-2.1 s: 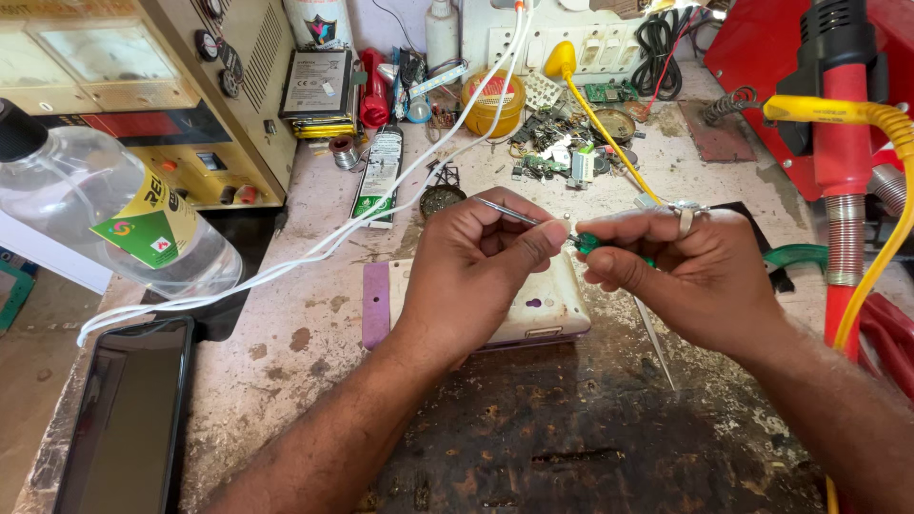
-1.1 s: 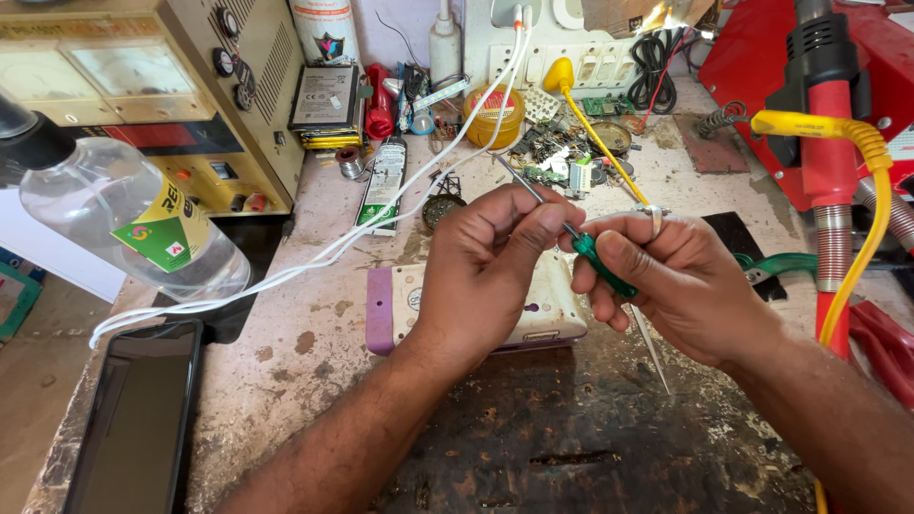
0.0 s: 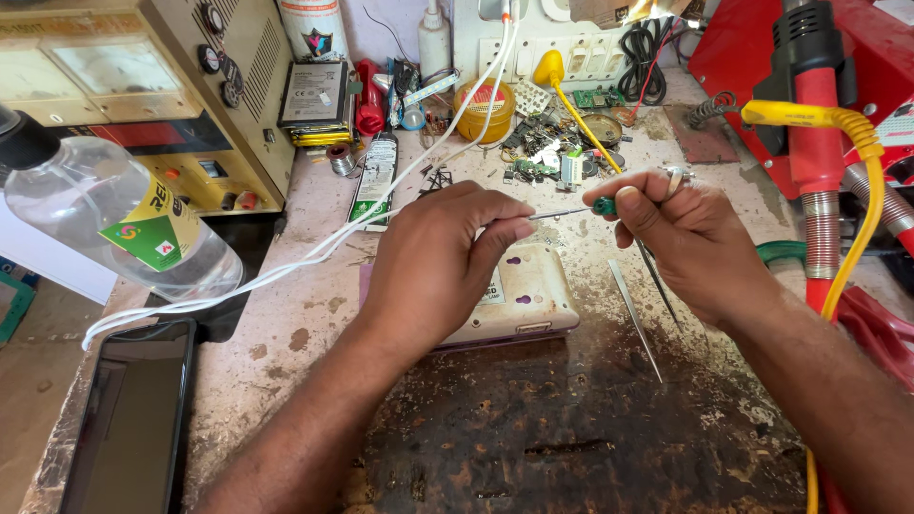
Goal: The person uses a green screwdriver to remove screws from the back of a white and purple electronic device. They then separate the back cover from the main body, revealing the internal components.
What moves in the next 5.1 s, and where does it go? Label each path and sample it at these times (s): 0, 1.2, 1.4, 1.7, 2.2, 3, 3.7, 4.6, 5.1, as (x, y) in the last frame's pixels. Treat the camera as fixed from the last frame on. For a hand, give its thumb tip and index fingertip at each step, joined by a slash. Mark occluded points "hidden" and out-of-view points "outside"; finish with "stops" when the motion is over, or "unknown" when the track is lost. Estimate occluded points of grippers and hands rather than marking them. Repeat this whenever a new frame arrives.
green-handled screwdriver: (604, 207) (587, 230) (587, 226) (595, 220) (596, 231) (659, 166) (667, 213) (591, 207) (582, 206)
left hand: (526, 229)/(516, 219) (538, 245)/(542, 224) (546, 243)/(542, 217) (535, 236)/(539, 225) (533, 256)/(545, 239) (558, 302)/(499, 179) (551, 384)/(573, 269) (557, 379)/(546, 241) (558, 389)/(545, 244)
right hand: (621, 198)/(591, 202) (598, 244)/(581, 214) (600, 244)/(594, 218) (614, 233)/(606, 212) (611, 238)/(602, 219) (691, 161)/(702, 122) (683, 216)/(745, 141) (587, 193)/(614, 155) (613, 183)/(593, 166)

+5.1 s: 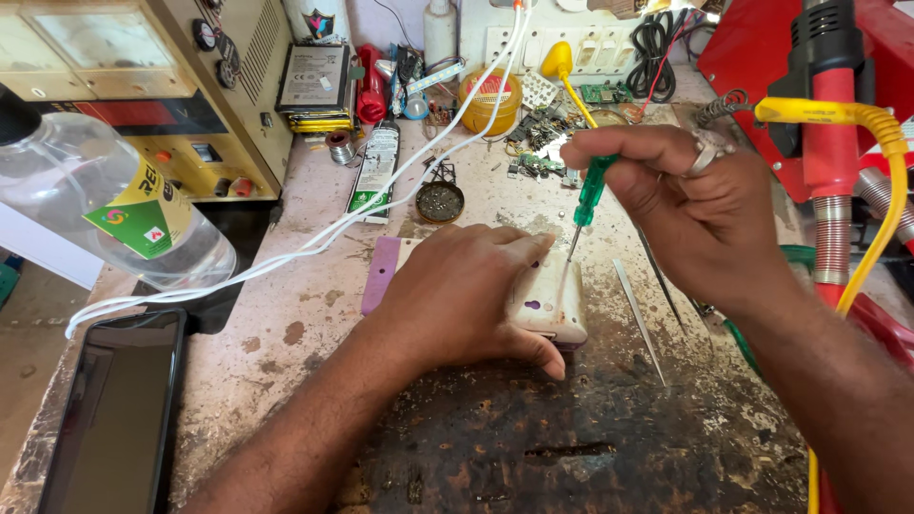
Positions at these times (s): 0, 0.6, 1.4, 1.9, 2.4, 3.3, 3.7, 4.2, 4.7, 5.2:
green-handled screwdriver: (587, 204) (591, 206) (601, 199) (610, 212) (621, 205) (610, 204) (602, 193) (627, 181) (606, 237) (623, 260)
left hand: (556, 389)/(546, 241) (556, 388)/(554, 251) (555, 380)/(536, 251) (556, 379)/(539, 249) (561, 376)/(535, 259) (553, 380)/(529, 260) (553, 379)/(523, 252) (535, 375)/(518, 222) (510, 362)/(506, 225) (514, 361)/(507, 226)
right hand: (620, 181)/(600, 163) (626, 197)/(606, 160) (646, 176)/(623, 133) (641, 192)/(632, 160) (615, 204)/(631, 135) (607, 216)/(621, 136) (600, 231)/(614, 140) (631, 196)/(687, 93) (610, 255)/(626, 176) (659, 247)/(668, 210)

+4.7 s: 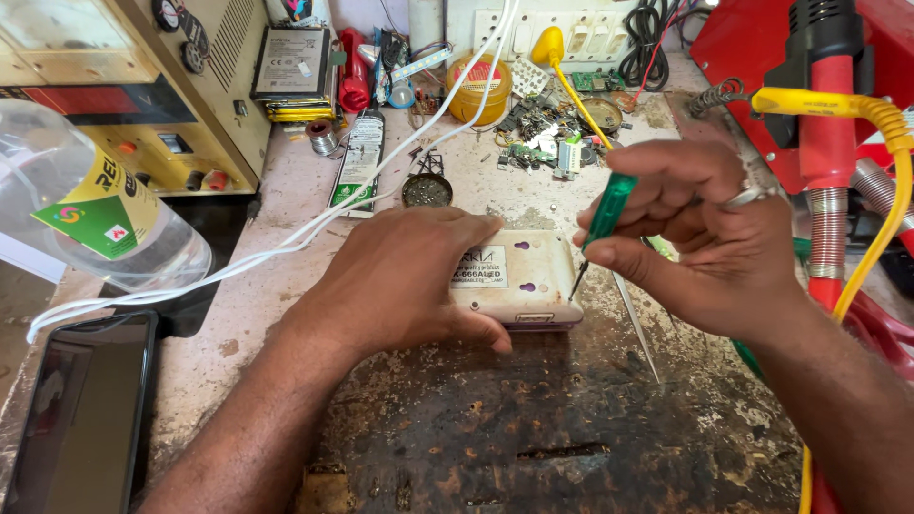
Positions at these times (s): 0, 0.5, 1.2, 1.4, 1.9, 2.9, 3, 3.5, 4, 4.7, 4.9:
green-handled screwdriver: (598, 231) (617, 255) (618, 249) (617, 248) (605, 245) (623, 218) (629, 225) (625, 217) (623, 214) (605, 224) (605, 229)
white and purple electronic device: (471, 276) (470, 277) (470, 277) (470, 276) (468, 276) (482, 258) (483, 258) (481, 259) (481, 259) (519, 272) (524, 272)
left hand: (502, 359)/(496, 219) (506, 357)/(497, 219) (508, 359)/(499, 220) (511, 359)/(503, 216) (502, 356)/(496, 218) (470, 334)/(441, 214) (473, 335)/(443, 213) (496, 333)/(479, 191) (494, 330)/(476, 196) (539, 348)/(515, 212) (542, 350)/(518, 213)
right hand: (602, 249)/(619, 167) (653, 241)/(663, 203) (672, 207)/(628, 228) (657, 227)/(637, 180) (643, 231)/(627, 207) (666, 205)/(651, 165) (652, 204)/(651, 168) (654, 209)/(650, 171) (642, 210)/(644, 146) (635, 216)/(656, 141) (629, 227)/(647, 145)

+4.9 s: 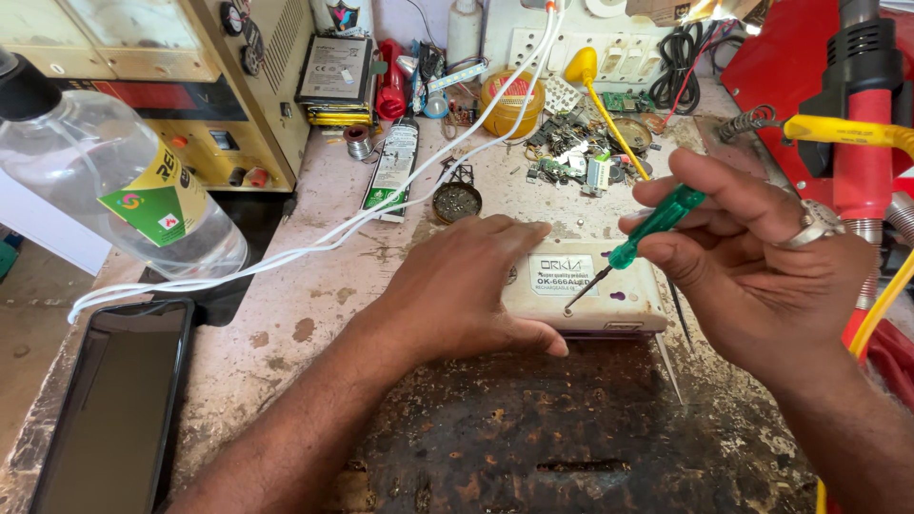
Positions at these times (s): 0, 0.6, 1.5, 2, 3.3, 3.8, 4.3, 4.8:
green-handled screwdriver: (631, 247) (614, 263) (604, 290) (612, 255) (599, 262) (602, 271) (600, 259) (605, 267)
left hand: (560, 364)/(541, 226) (550, 367)/(562, 237) (535, 358)/(548, 233) (602, 293)/(609, 286) (538, 308)/(529, 198) (542, 347)/(537, 217) (544, 354)/(534, 209) (543, 354)/(531, 228)
right hand: (656, 246)/(679, 166) (633, 269)/(659, 199) (631, 282)/(631, 251) (651, 243)/(633, 212) (624, 266)/(610, 219) (638, 274)/(618, 232) (645, 234)/(616, 206) (623, 244)/(621, 208)

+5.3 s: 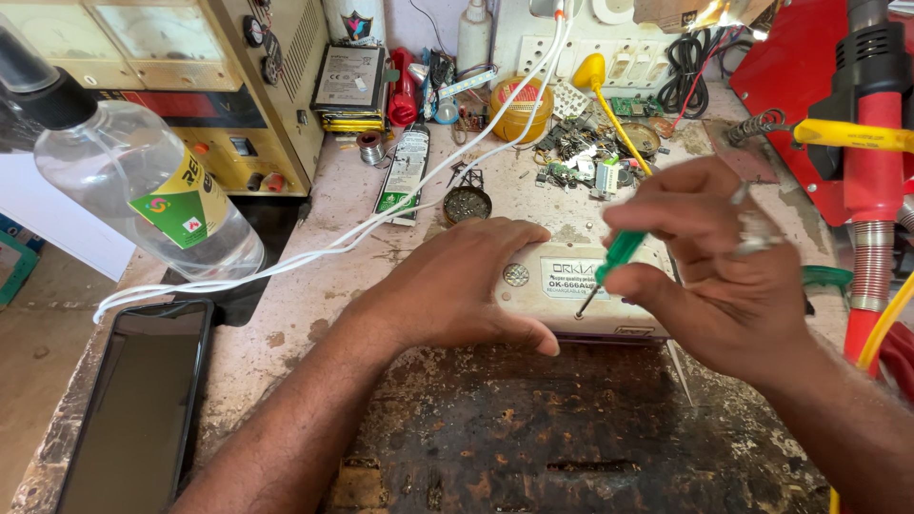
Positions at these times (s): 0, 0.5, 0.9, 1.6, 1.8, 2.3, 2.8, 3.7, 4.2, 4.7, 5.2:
green-handled screwdriver: (607, 267) (598, 263) (604, 271) (637, 204) (621, 219) (615, 231) (607, 247) (628, 230) stops
white and purple electronic device: (561, 291) (562, 290) (561, 289) (579, 318) (580, 319) (581, 319) stops
left hand: (550, 359)/(537, 230) (534, 363)/(528, 237) (535, 366)/(527, 231) (565, 403)/(562, 250) (575, 402)/(578, 257) (574, 389)/(580, 263) (583, 392)/(581, 269) (584, 396)/(588, 265) (586, 390)/(575, 266) stops
right hand: (619, 281)/(612, 215) (607, 295)/(605, 208) (618, 290)/(606, 206) (654, 208)/(681, 128) (623, 224)/(641, 150) (631, 231)/(631, 181) (679, 150)/(641, 190) (646, 208)/(631, 171) (646, 206)/(637, 174) (669, 197)/(651, 164) (676, 197)/(663, 151)

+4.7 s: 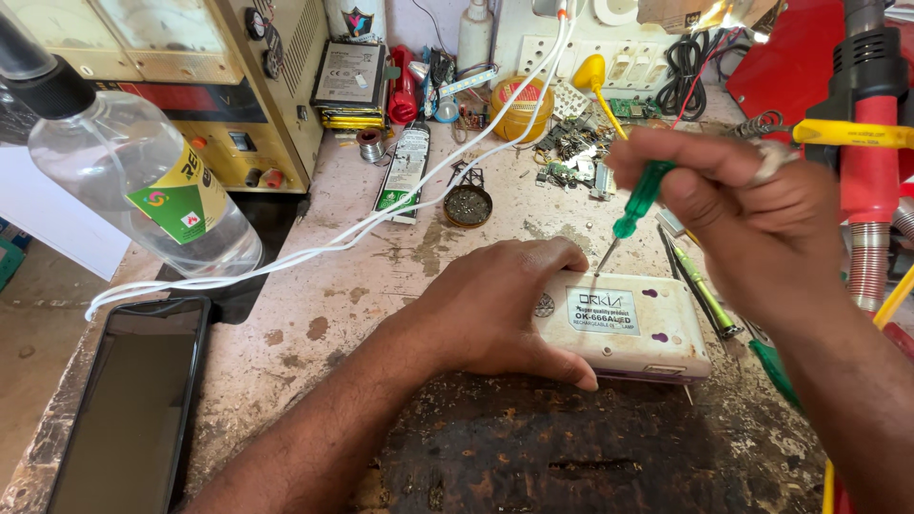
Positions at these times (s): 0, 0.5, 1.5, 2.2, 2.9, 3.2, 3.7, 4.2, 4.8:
green-handled screwdriver: (630, 218) (632, 224) (635, 227) (624, 217) (637, 210) (647, 197) (564, 186) (557, 208) (559, 208)
white and purple electronic device: (588, 321) (588, 321) (589, 322) (589, 322) (598, 315) (598, 314) (604, 313) stops
left hand: (584, 390)/(575, 269) (587, 391)/(575, 268) (506, 397)/(512, 278) (497, 389)/(514, 262) (512, 374)/(527, 252) (513, 374)/(529, 251) (526, 352)/(538, 258) (529, 323)/(540, 260) (515, 361)/(538, 248)
right hand: (669, 197)/(651, 164) (677, 197)/(664, 152) (645, 222)/(648, 172) (648, 220)/(648, 144) (632, 215)/(649, 148) (643, 192)/(653, 107) (565, 205)/(574, 112) (553, 178)/(571, 141) (572, 171)/(569, 166)

